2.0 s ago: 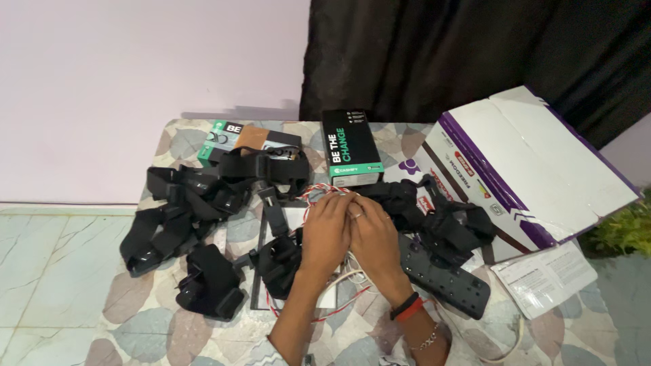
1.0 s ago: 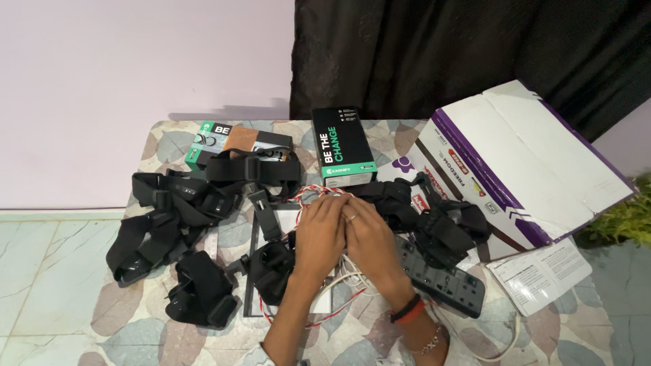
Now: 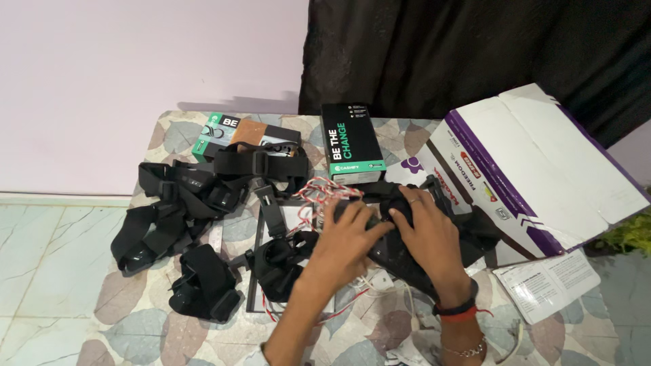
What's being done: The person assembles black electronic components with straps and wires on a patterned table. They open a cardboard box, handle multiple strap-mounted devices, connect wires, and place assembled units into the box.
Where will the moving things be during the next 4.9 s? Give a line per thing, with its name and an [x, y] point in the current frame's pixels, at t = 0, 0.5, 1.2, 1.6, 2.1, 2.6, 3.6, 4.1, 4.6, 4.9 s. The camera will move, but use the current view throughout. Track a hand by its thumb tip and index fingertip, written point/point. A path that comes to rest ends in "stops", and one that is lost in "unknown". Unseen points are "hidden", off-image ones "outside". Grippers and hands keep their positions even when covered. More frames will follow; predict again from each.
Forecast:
black power strip: [405, 260] [352, 261] [372, 278] stops
white and purple cardboard box: [525, 175] [525, 175] [525, 175] [519, 173] [514, 172] [510, 176] outside [518, 163] [496, 173] [518, 175]
black head strap mount: [470, 230] [470, 230] [467, 238] [487, 238] [465, 214] [470, 205] [450, 209] [447, 228] [440, 242] [427, 203]
red and white twisted wire: [325, 194] [319, 168] [315, 193] stops
left hand: [368, 260]/[390, 223] [307, 225]/[329, 180] [419, 250]/[431, 222] [443, 254]/[452, 231] [442, 234]/[428, 234] [460, 233]/[453, 227] [473, 259]/[466, 224] [439, 215]/[435, 210] [425, 216]/[418, 200] [445, 244]/[447, 210]
right hand: [392, 210]/[403, 188] [357, 239]/[359, 211] [480, 201]/[475, 186] [594, 214]/[611, 200] [591, 222]/[628, 211] [629, 227]/[623, 209] [557, 236]/[563, 213] [483, 251]/[481, 217] [552, 236]/[611, 197] [554, 248]/[611, 216]

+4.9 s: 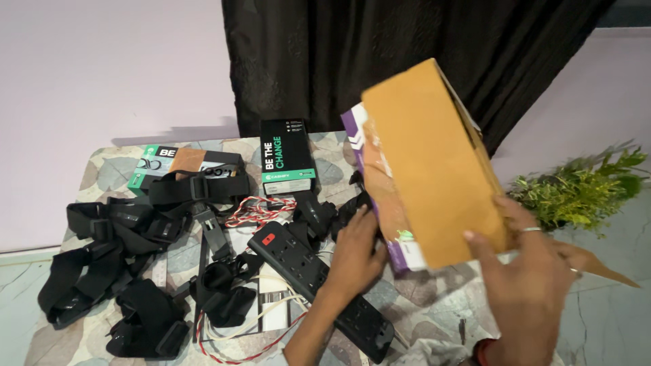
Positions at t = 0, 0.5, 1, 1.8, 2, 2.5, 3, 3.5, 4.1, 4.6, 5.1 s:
black power strip: [316, 288] [316, 288] [316, 288] [316, 288] [316, 288] [316, 288] [316, 288] [316, 288] [298, 298] [279, 277] [289, 299]
white and purple cardboard box: [427, 173] [499, 182] [468, 179] [466, 191] [464, 188] [447, 171] [426, 157] [420, 170] stops
black head strap mount: [353, 208] [362, 215] [356, 215] [313, 250] stops
left hand: [382, 245]/[380, 212] [372, 243]/[365, 232] [365, 237]/[360, 227] [385, 253]/[401, 215] [391, 254]/[402, 220] [407, 261]/[402, 211] [389, 248]/[372, 201] [296, 206]/[295, 188] [247, 216]/[244, 196] [269, 219]/[253, 186] [277, 215]/[271, 188]
right hand: [463, 236]/[504, 200] [517, 246]/[523, 219] [453, 211]/[447, 188] [436, 202]/[438, 181] [559, 219]/[577, 204] [495, 197]/[533, 187] [461, 186]/[498, 173] [356, 213]/[359, 188] [286, 309]/[281, 236] [264, 254]/[271, 223] [316, 250]/[319, 205]

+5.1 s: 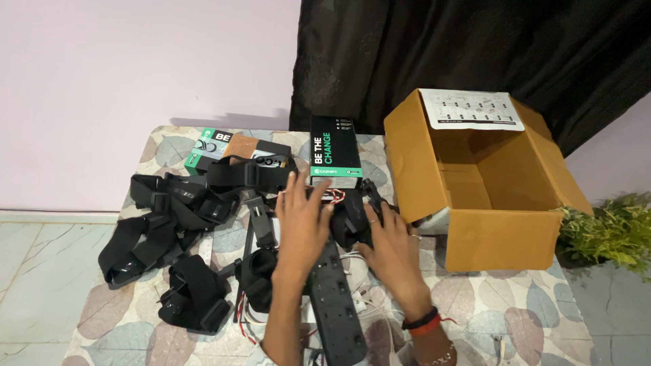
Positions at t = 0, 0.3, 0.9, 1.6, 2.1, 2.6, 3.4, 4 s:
black head strap mount: [354, 216] [366, 220] [367, 220] [348, 217] [338, 204] [357, 203] [327, 192] [325, 191]
left hand: [329, 207]/[326, 180] [358, 211]/[363, 195] [348, 201]/[355, 185] [308, 188]/[329, 175] [297, 183]/[326, 177] [355, 207]/[352, 183] [304, 186]/[305, 172] [304, 185]/[320, 172]
right hand: [359, 246]/[368, 203] [363, 233]/[367, 214] [386, 214]/[393, 208] [382, 188]/[389, 204] [348, 220]/[354, 178] [365, 193]/[372, 184] [372, 192]/[379, 178] [339, 200]/[336, 187]

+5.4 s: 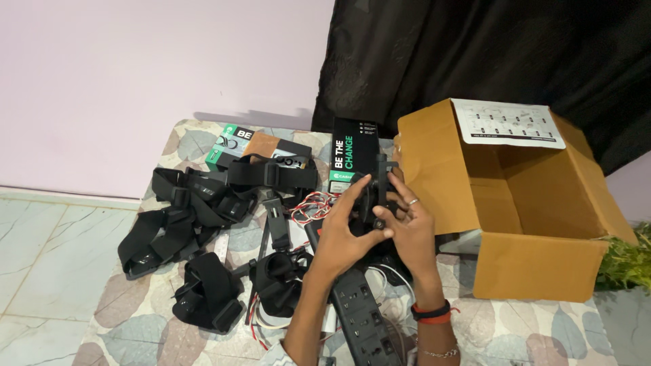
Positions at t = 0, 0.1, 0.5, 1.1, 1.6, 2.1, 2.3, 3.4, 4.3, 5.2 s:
black head strap mount: [373, 198] [373, 199] [371, 200] [362, 209] [361, 204] [368, 209] [347, 202] [371, 213] [382, 231] [374, 217]
left hand: [389, 236]/[367, 178] [386, 231]/[366, 180] [373, 223]/[365, 188] [331, 194]/[347, 181] [361, 220]/[345, 196] [372, 230]/[349, 204] [346, 212]/[321, 189] [349, 223]/[345, 198] [365, 245]/[366, 212] [359, 226]/[359, 199]
right hand: [375, 210]/[389, 176] [375, 211]/[387, 178] [386, 204]/[399, 180] [386, 204]/[380, 191] [416, 195]/[394, 177] [338, 262]/[342, 223] [340, 275]/[340, 245] [472, 207]/[442, 189] [463, 212]/[413, 189] [372, 236]/[381, 206]

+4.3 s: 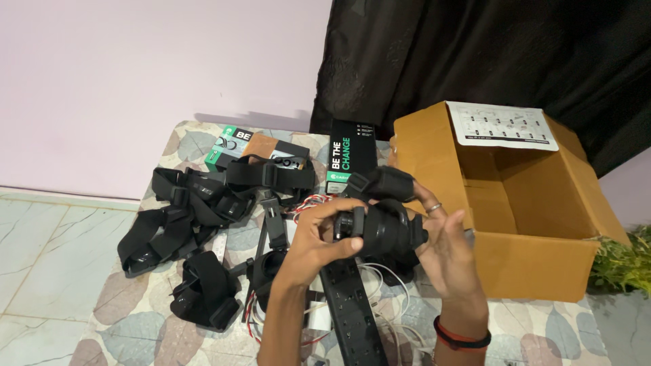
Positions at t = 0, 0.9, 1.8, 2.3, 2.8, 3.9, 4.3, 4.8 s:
black head strap mount: [378, 230] [371, 216] [370, 205] [387, 199] [402, 208] [402, 210] [401, 209] [413, 212]
left hand: [361, 244]/[363, 212] [355, 224]/[356, 199] [350, 216]/[341, 186] [369, 229]/[370, 209] [393, 240]/[377, 223] [394, 220]/[397, 192] [376, 207]/[391, 190] [396, 226]/[382, 178]
right hand: [458, 211]/[410, 190] [369, 235]/[378, 206] [391, 233]/[395, 209] [423, 222]/[420, 192] [415, 218]/[440, 173] [419, 214]/[442, 180] [398, 231]/[434, 168] [414, 222]/[452, 179]

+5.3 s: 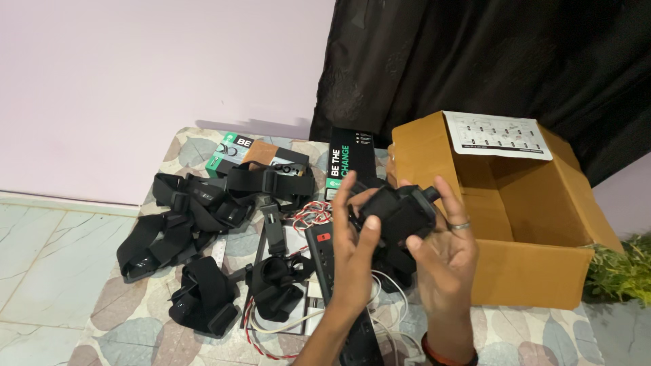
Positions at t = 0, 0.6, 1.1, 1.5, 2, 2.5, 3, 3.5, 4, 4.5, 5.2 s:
black head strap mount: [399, 216] [411, 216] [421, 217] [388, 238] [364, 207] [385, 237] [382, 247] [389, 269] [381, 253] [389, 258] [384, 259]
left hand: [375, 216]/[352, 174] [397, 225]/[391, 186] [358, 219]/[339, 168] [387, 240]/[379, 192] [370, 211]/[350, 179] [397, 262]/[385, 200] [386, 238]/[386, 204] [396, 258]/[404, 232] [387, 272]/[382, 219] [396, 281]/[393, 221] [383, 284]/[379, 228]
right hand: [408, 239]/[437, 180] [409, 223]/[445, 190] [423, 223]/[455, 185] [394, 231]/[406, 192] [377, 236]/[404, 185] [399, 227]/[409, 203] [414, 216]/[408, 206] [421, 242]/[426, 235] [413, 217]/[403, 231] [430, 217]/[412, 235] [424, 219]/[409, 236]

